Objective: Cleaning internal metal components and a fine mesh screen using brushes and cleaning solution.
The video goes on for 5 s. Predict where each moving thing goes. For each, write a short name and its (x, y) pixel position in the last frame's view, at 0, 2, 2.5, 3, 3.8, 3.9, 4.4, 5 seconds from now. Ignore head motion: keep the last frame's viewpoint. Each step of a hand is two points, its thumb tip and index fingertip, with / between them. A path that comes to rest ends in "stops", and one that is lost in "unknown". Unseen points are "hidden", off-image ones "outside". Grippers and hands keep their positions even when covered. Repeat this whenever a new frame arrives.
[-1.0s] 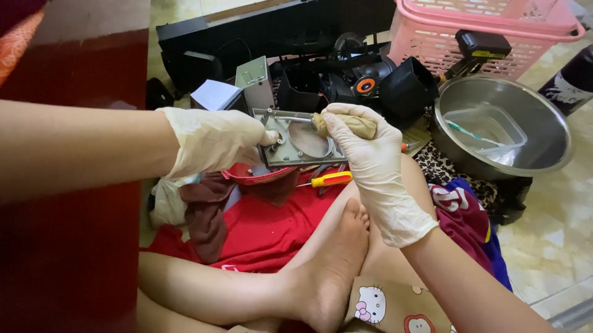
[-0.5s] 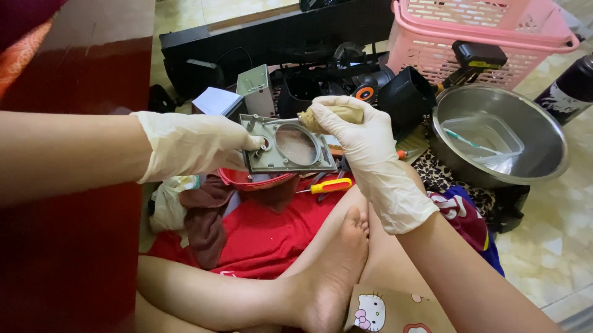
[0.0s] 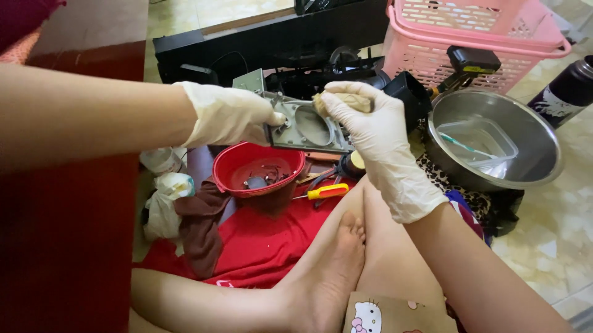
gray speaker faceplate with round mesh: (309, 125) (283, 132) (307, 179) (311, 168) (274, 223) (268, 225) (264, 232) (263, 226)
metal tool with tan wrapped handle: (332, 103) (309, 140) (365, 132) (355, 150) (298, 200) (288, 210) (257, 235) (243, 234)
left hand: (277, 115)/(271, 130) (195, 162)/(225, 145) (285, 172)/(265, 177) (310, 172)/(301, 174) (265, 233)/(255, 231) (261, 231)/(249, 231) (258, 232)/(250, 236) (256, 232)/(249, 237)
right hand: (320, 98)/(327, 84) (297, 146)/(310, 124) (354, 134)/(364, 119) (341, 149)/(352, 134) (300, 208)/(306, 189) (286, 219)/(292, 195) (263, 244)/(256, 229) (244, 249)/(236, 234)

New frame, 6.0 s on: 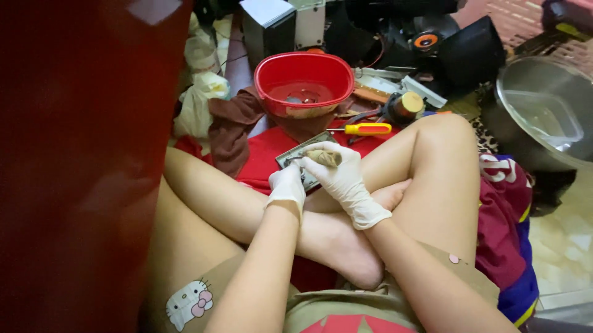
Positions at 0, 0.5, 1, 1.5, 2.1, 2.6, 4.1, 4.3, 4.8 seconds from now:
metal tool with tan wrapped handle: (317, 157) (323, 158) (321, 158) (317, 158) (329, 141) (333, 142) (320, 152) (315, 152) (334, 144)
left hand: (301, 160)/(289, 174) (299, 164)/(295, 170) (302, 161)/(293, 169) (298, 161)/(290, 170) (306, 155)/(292, 163) (311, 153)/(298, 160) (304, 162)/(296, 165) (305, 160)/(297, 165) (313, 151)/(293, 155)
right hand: (299, 161)/(304, 148) (305, 163)/(308, 148) (300, 165)/(304, 151) (302, 163)/(304, 150) (311, 138)/(320, 135) (312, 138)/(317, 139) (303, 152)/(304, 147) (302, 153)/(303, 146) (318, 137)/(322, 127)

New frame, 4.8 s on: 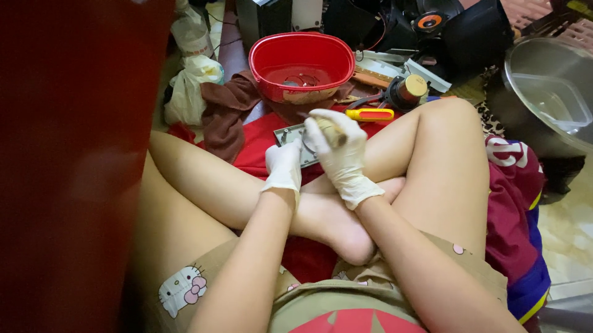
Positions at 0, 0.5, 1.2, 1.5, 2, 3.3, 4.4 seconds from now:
gray speaker faceplate with round mesh: (302, 143) (294, 106) (323, 163) (326, 162) (314, 150) stops
metal tool with tan wrapped handle: (326, 130) (400, 108) (346, 119) (352, 121) (350, 116) (335, 136) (335, 137)
left hand: (307, 140)/(287, 146) (262, 99)/(264, 108) (299, 125)/(303, 132) (289, 110)/(302, 126) (308, 119)/(303, 123) (312, 121)/(301, 117) (319, 134)/(305, 120)
right hand: (309, 123)/(313, 112) (395, 90)/(398, 89) (332, 109)/(334, 102) (328, 110)/(333, 108) (331, 104)/(338, 98) (310, 127)/(314, 121) (317, 129)/(321, 124)

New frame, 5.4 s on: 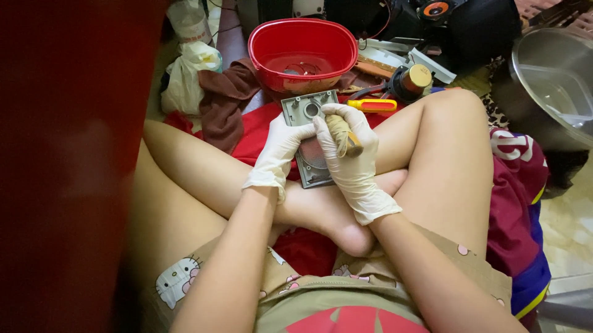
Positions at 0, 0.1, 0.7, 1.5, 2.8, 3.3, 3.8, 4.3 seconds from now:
metal tool with tan wrapped handle: (338, 130) (340, 129) (345, 128) (345, 128) (345, 131) (343, 130) (337, 131) (350, 123)
right hand: (315, 117)/(324, 113) (327, 109)/(326, 118) (324, 118)/(330, 114) (324, 116)/(329, 113) (322, 120)/(327, 111) (323, 120)/(325, 112) (315, 122)/(320, 110) (329, 115)/(330, 108)

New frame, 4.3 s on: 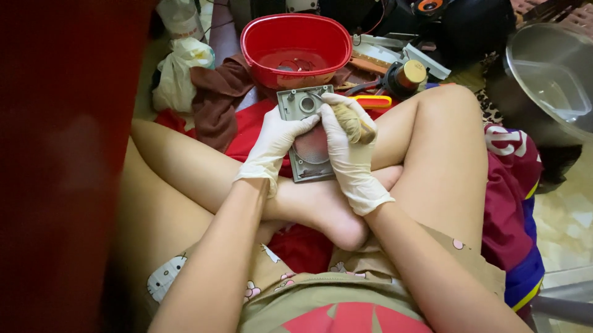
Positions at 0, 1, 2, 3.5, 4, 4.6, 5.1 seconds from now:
gray speaker faceplate with round mesh: (310, 134) (311, 133) (286, 140) (279, 137) stops
metal tool with tan wrapped handle: (344, 117) (339, 122) (384, 107) (304, 128) (300, 113) (297, 79) (288, 68)
left hand: (322, 118)/(308, 103) (323, 118)/(309, 105) (304, 135)/(290, 122) (296, 169)/(265, 116) stops
right hand: (322, 108)/(323, 101) (318, 112)/(319, 105) (388, 90)/(377, 104) (295, 134)/(298, 116) (288, 115)/(290, 104) (278, 82)/(280, 82) (276, 75)/(280, 80)

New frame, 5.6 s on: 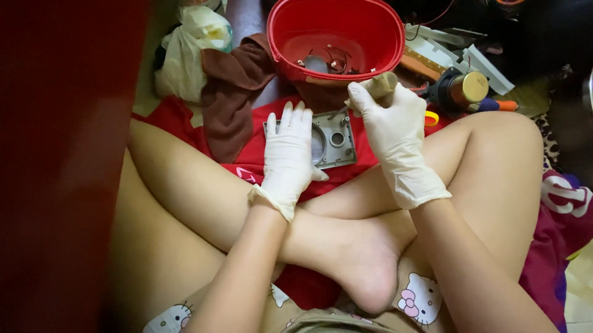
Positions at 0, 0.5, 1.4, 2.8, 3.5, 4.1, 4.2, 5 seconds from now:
metal tool with tan wrapped handle: (369, 93) (393, 104) (442, 93) (401, 99) (351, 165) (345, 179) stops
left hand: (323, 181)/(305, 112) (323, 186)/(313, 117) (342, 121)/(339, 117) (294, 169)/(261, 114) (288, 181)/(260, 132) (290, 184)/(263, 132) (289, 184)/(264, 132) (288, 185)/(266, 128)
right hand: (346, 91)/(352, 90) (386, 85)/(382, 95) (470, 77)/(453, 78) (424, 101)/(408, 84) (349, 170)/(347, 155) (335, 179)/(336, 167) (335, 178)/(337, 166) (337, 180)/(334, 173)

